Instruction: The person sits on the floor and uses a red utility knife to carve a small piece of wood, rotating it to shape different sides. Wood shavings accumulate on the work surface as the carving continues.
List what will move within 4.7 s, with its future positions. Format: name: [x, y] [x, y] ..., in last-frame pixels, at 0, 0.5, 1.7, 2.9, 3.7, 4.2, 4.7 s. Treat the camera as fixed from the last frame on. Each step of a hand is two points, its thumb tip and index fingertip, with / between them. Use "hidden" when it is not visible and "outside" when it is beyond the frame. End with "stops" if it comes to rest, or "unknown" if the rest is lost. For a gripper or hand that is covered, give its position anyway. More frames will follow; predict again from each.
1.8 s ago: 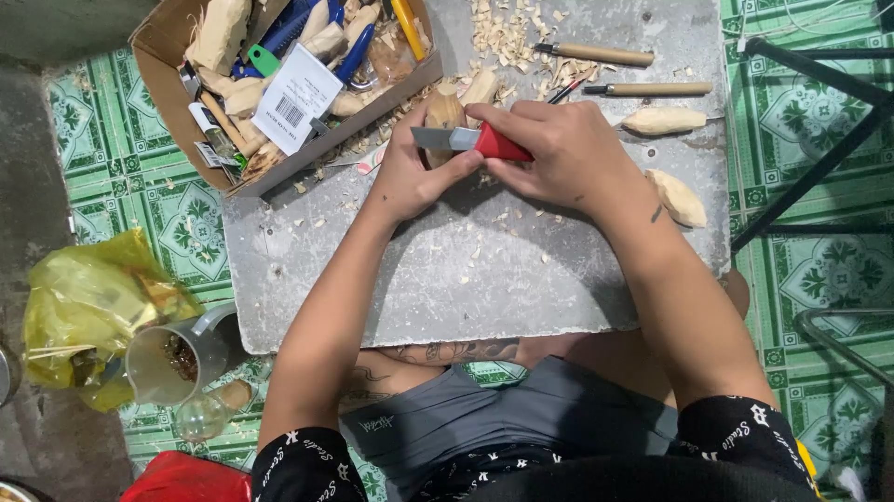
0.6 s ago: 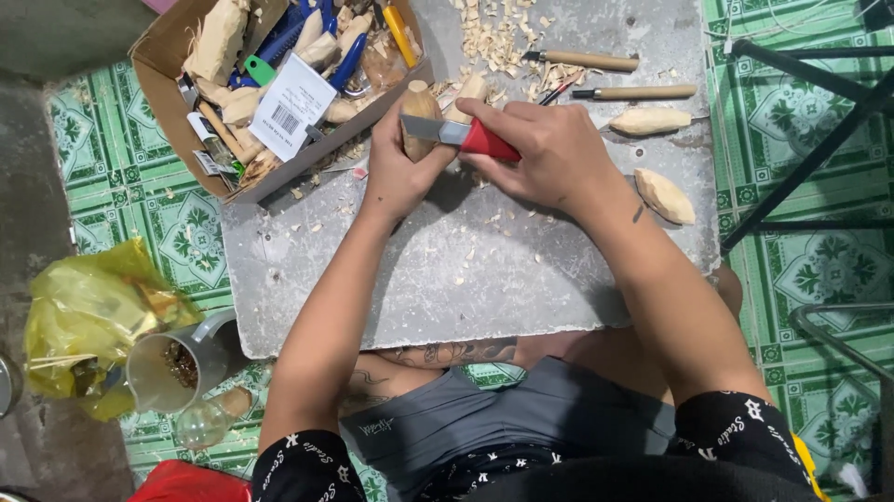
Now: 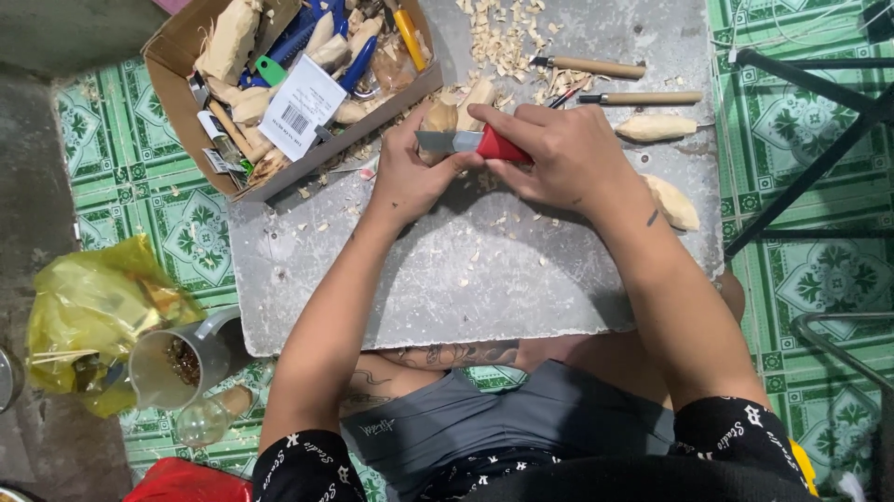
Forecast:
red utility knife: [483, 142] [483, 129] [503, 92] [501, 114] [513, 100] [558, 58] [570, 62]
thick carved wood piece: [439, 123] [434, 128] [464, 110] [455, 122] [455, 122] [500, 81] [515, 71]
pale carved wood piece: [478, 98] [478, 98] [478, 98] [478, 98] [478, 98] [479, 117] [480, 133]
left hand: [494, 158]/[460, 139] [482, 132]/[457, 125] [442, 141]/[431, 105] outside outside/[446, 479] [516, 131]/[507, 106] [494, 132]/[495, 98]
right hand: [487, 158]/[477, 114] [484, 147]/[476, 98] [495, 125]/[496, 85] [501, 143]/[486, 106] [494, 119]/[515, 125] [523, 83]/[534, 74] [548, 74]/[566, 87]

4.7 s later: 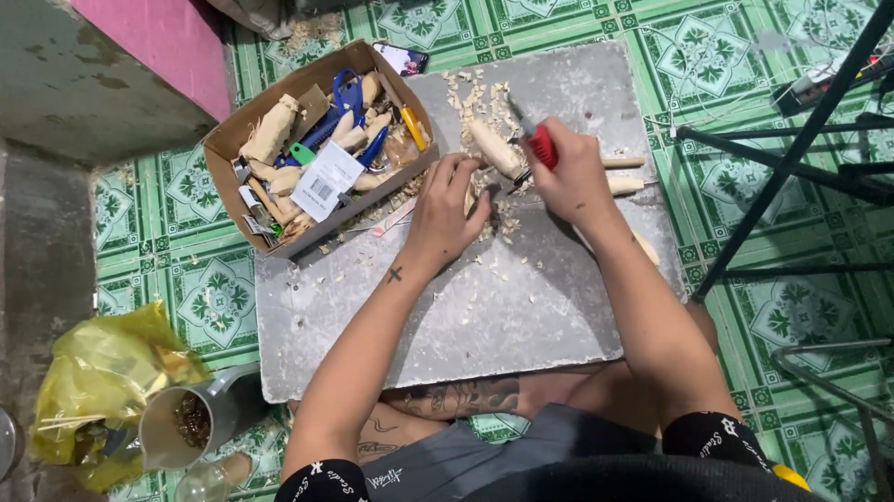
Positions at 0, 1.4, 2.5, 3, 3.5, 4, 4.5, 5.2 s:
red utility knife: [538, 139] [503, 158] [502, 155] [503, 152] [506, 149] [497, 164] [487, 185] [481, 197]
pale carved wood piece: [471, 195] [479, 182] [479, 168] stops
slim tapered wood piece: hidden hidden hidden [324, 155] [415, 163] [459, 198] [450, 206] [451, 190]
left hand: [482, 194]/[482, 167] [476, 186]/[488, 179] [372, 131]/[362, 121] [373, 154]/[344, 154] [390, 123]/[425, 138] [458, 179]/[476, 183] [432, 167]/[479, 185] [485, 208]/[478, 196]
right hand: [522, 149]/[537, 158] [506, 179]/[503, 164] [510, 181]/[512, 172] [510, 177]/[514, 171] [512, 175]/[516, 167] [503, 189]/[507, 175] [485, 204]/[483, 183] [486, 212]/[477, 183]

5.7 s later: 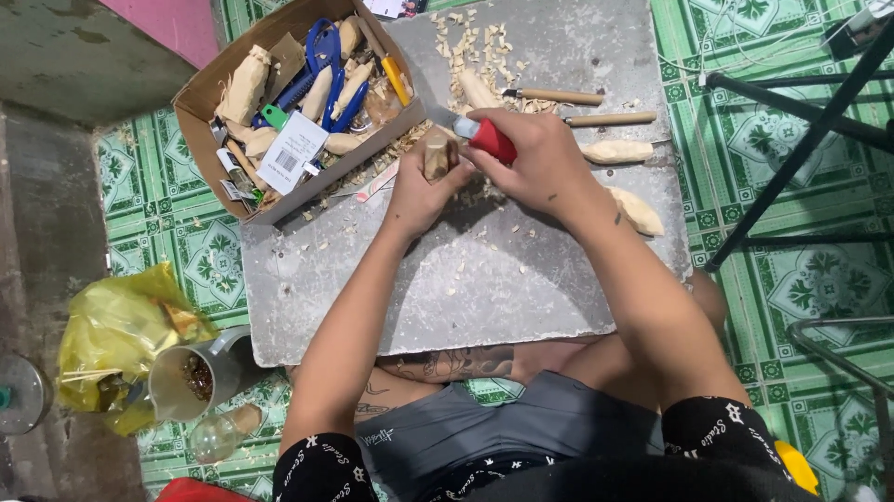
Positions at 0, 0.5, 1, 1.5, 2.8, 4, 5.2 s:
red utility knife: [478, 132] [482, 140] [510, 110] [500, 125] [483, 135] [469, 157] [469, 143]
slim tapered wood piece: [437, 156] [455, 182] [445, 146] [434, 140] [444, 154] [439, 156] [431, 154]
left hand: [480, 164]/[459, 164] [444, 155]/[475, 130] [442, 155]/[450, 135] [422, 140]/[443, 129] [457, 150]/[456, 133] [475, 168]/[467, 154] [470, 148]/[427, 171]
right hand: [471, 153]/[465, 119] [467, 161]/[460, 150] [476, 125]/[480, 125] [474, 139]/[473, 140] [466, 152]/[477, 154] [472, 174]/[455, 135] [469, 164]/[470, 107]

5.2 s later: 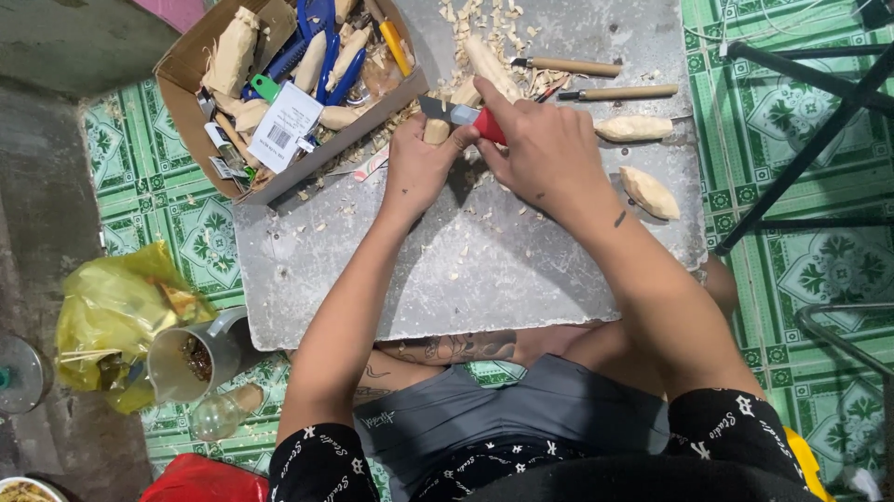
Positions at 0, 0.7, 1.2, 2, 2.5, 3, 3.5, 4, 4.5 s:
left hand: [479, 124]/[432, 148] [470, 130]/[469, 126] [476, 140]/[471, 147] [480, 127]/[446, 145] [475, 130]/[425, 145] [467, 138]/[451, 153] [478, 135]/[439, 165] [473, 124]/[469, 142] [478, 136]/[461, 149]
right hand: [477, 142]/[479, 78] [483, 137]/[477, 80] [484, 150]/[467, 100] [484, 142]/[474, 77] [482, 142]/[471, 80] [477, 152]/[461, 93] [484, 143]/[470, 85] [479, 135]/[481, 74] [487, 144]/[472, 86]

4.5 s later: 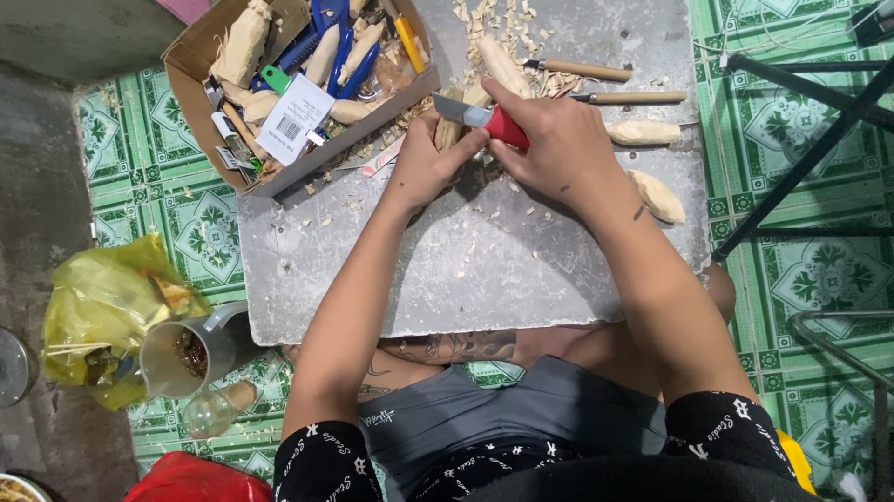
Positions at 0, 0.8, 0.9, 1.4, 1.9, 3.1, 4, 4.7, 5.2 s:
red utility knife: [490, 120] [490, 119] [490, 117] [488, 117] [483, 136] [491, 113] [488, 127] [493, 112] [482, 136]
left hand: [490, 132]/[471, 145] [492, 125]/[448, 150] [490, 123]/[451, 147] [482, 122]/[470, 129] [485, 143]/[469, 151] [469, 123]/[466, 130] [493, 135]/[476, 144] [484, 121]/[473, 127] [491, 139]/[469, 146]
right hand: [496, 141]/[485, 82] [492, 138]/[487, 76] [490, 138]/[489, 75] [490, 137]/[483, 82] [489, 154]/[470, 101] [485, 132]/[486, 76] [488, 144]/[480, 86] [493, 130]/[492, 75] [490, 152]/[469, 100]

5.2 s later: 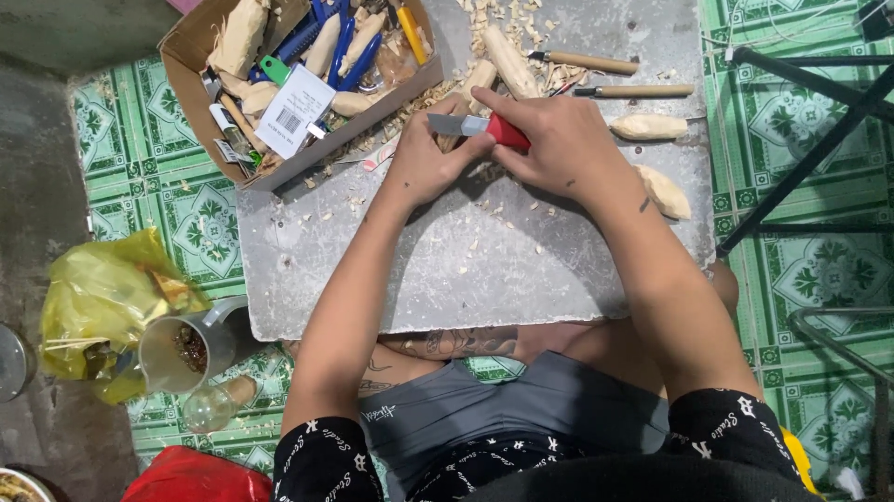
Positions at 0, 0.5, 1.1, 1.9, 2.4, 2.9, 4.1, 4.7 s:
red utility knife: [487, 128] [491, 114] [497, 103] [493, 116] [510, 96] [506, 107] [501, 109] [498, 117]
slim tapered wood piece: [448, 131] [443, 124] [438, 111] [444, 126] [453, 116] [476, 121] [456, 118] [449, 124]
left hand: [497, 131]/[474, 138] [496, 121]/[462, 138] [488, 109]/[463, 129] [495, 122]/[473, 138] [498, 107]/[471, 106] [477, 122]/[470, 153] [482, 111]/[480, 105] [487, 119]/[471, 130]
right hand: [495, 144]/[475, 90] [485, 129]/[487, 71] [498, 122]/[497, 63] [492, 132]/[489, 71] [503, 125]/[513, 72] [497, 126]/[491, 110] [497, 130]/[494, 82] [502, 138]/[492, 78]

